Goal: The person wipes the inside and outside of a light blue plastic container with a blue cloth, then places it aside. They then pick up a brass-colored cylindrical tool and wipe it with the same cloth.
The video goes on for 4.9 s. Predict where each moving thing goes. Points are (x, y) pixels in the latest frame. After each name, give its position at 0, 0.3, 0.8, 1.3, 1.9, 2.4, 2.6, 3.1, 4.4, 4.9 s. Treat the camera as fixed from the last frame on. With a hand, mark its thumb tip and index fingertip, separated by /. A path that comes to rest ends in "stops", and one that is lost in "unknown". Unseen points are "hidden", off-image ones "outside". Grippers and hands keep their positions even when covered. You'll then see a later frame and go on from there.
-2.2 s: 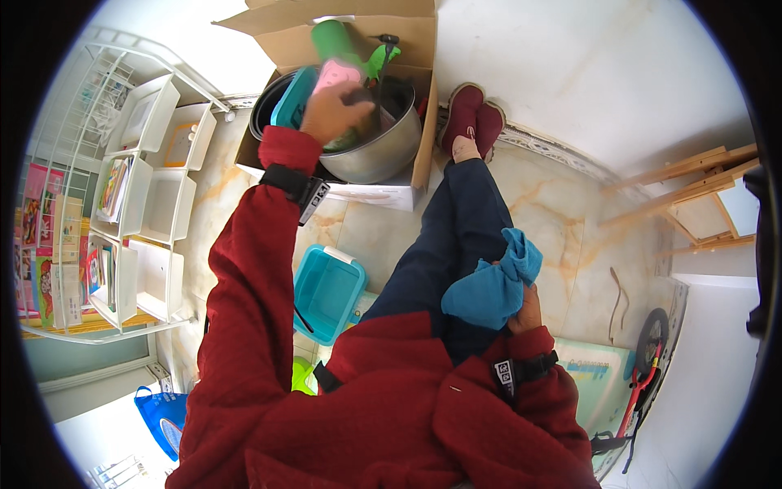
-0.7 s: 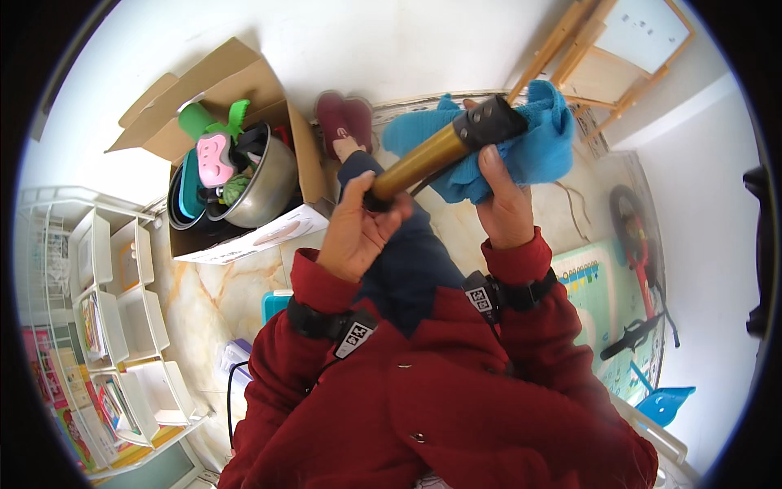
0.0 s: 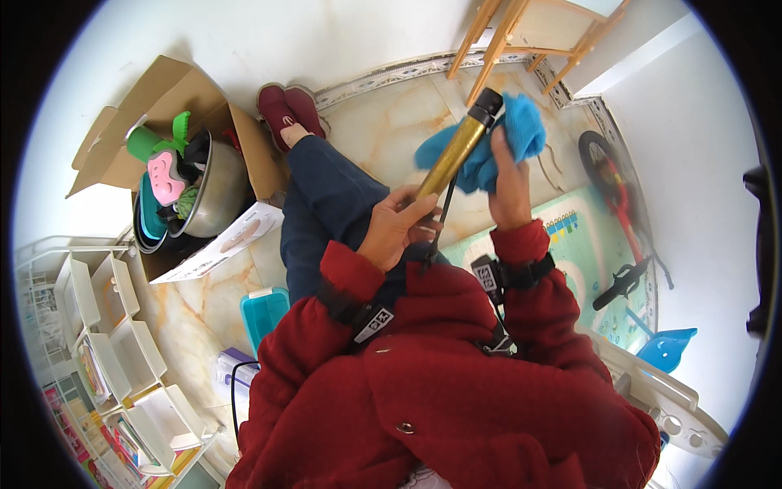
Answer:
blue cloth: (495, 144) (460, 129) (428, 127) (420, 156) (432, 167) (441, 164) (444, 162) (426, 176) (424, 160) (434, 209)
brass hand pump with black hose: (456, 153) (430, 169) (421, 175) (423, 158) (430, 168) (430, 162) (431, 159) (423, 167) (406, 167) (378, 165)
left hand: (429, 197)/(431, 193) (437, 188)/(434, 177) (430, 196)/(419, 182) (433, 204)/(417, 183) (418, 209)/(410, 181) (429, 205)/(413, 183) (423, 211)/(417, 192) (434, 218)/(429, 205) (412, 194)/(419, 202) (389, 175)/(399, 184)
right hand: (499, 129)/(484, 135) (442, 164)/(443, 156) (448, 142)/(445, 117) (420, 166)/(431, 143) (424, 176)/(426, 167) (439, 172)/(436, 159) (452, 160)/(449, 146) (434, 185)/(432, 170) (419, 158)/(416, 154) (434, 225)/(438, 218)

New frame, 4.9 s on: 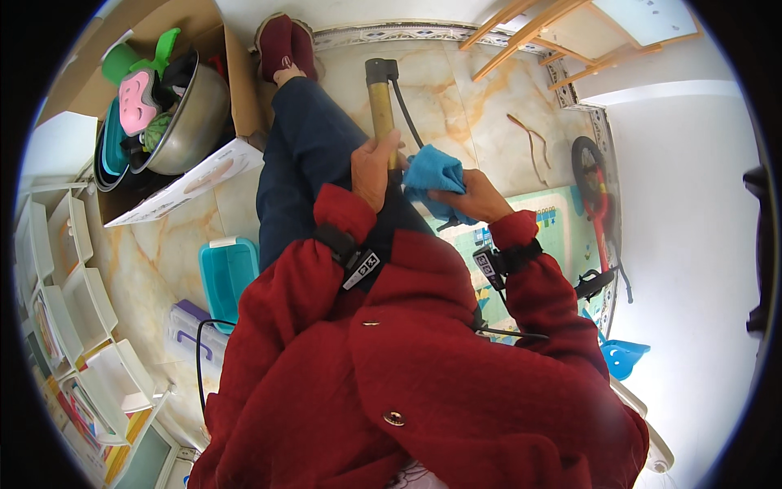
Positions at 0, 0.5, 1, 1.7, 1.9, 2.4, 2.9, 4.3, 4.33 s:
blue cloth: (434, 178) (444, 193) (412, 103) (436, 171) (440, 188) (432, 172) (392, 105) (406, 108) (406, 105)
brass hand pump with black hose: (384, 119) (381, 124) (390, 131) (386, 135) (383, 134) (385, 129) (388, 140) (399, 125) (399, 125)
left hand: (394, 133)/(401, 144) (405, 136)/(407, 136) (412, 144)/(412, 146) (412, 151)/(412, 149) (409, 147)/(405, 147) (412, 149)/(405, 147) (409, 150)/(409, 144) (394, 134)/(397, 124) (396, 135)/(397, 124)
right hand: (432, 196)/(435, 188) (450, 177)/(442, 195) (409, 87)/(408, 107) (432, 172)/(425, 182) (440, 197)/(434, 200) (434, 183)/(430, 175) (396, 109)/(401, 120) (408, 119)/(407, 110) (407, 116)/(407, 106)

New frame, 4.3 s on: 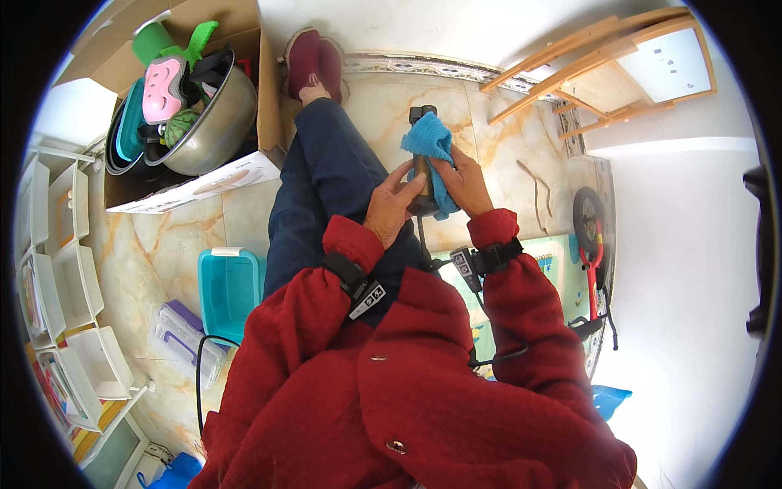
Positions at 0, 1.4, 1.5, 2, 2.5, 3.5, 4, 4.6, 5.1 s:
blue cloth: (431, 147) (459, 238) (462, 240) (503, 198) (473, 189) (411, 165) (463, 175) (557, 178) (473, 156)
brass hand pump with black hose: (422, 165) (462, 222) (463, 221) (457, 174) (456, 184) (473, 155) (439, 207) (455, 185) (456, 190)
left hand: (419, 176)/(418, 163) (418, 209)/(435, 176) (420, 213)/(431, 187) (433, 215)/(424, 203) (433, 218)/(420, 202) (434, 213)/(431, 191) (427, 220)/(419, 202) stops
right hand: (432, 158)/(432, 148) (462, 201)/(451, 212) (470, 200)/(455, 212) (529, 182)/(506, 175) (451, 188)/(456, 179) (407, 210)/(418, 190) (440, 184)/(456, 186) (604, 183)/(587, 173) (510, 149)/(497, 150)

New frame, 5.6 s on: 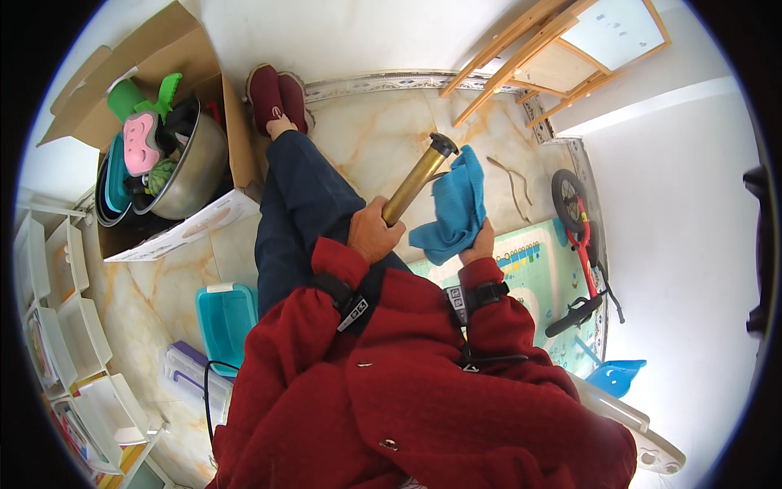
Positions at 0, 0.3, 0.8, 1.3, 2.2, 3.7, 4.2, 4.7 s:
blue cloth: (456, 208) (456, 215) (419, 204) (431, 173) (414, 206) (445, 167) (418, 212) (459, 168)
brass hand pump with black hose: (413, 182) (406, 176) (401, 177) (411, 188) (387, 193) (407, 199) (399, 199) (401, 205)
left hand: (399, 221)/(389, 208) (397, 216)/(386, 207) (399, 221)/(399, 218) (404, 238)/(405, 238) (405, 227)/(404, 221) (416, 237)/(411, 231) (416, 233)/(412, 222) (410, 248)/(405, 233)
right hand: (484, 210)/(469, 200) (487, 212)/(469, 206) (438, 183)/(417, 182) (445, 155)/(430, 149) (410, 195)/(404, 183) (453, 151)/(451, 132) (416, 212)/(416, 191) (482, 146)/(480, 132)

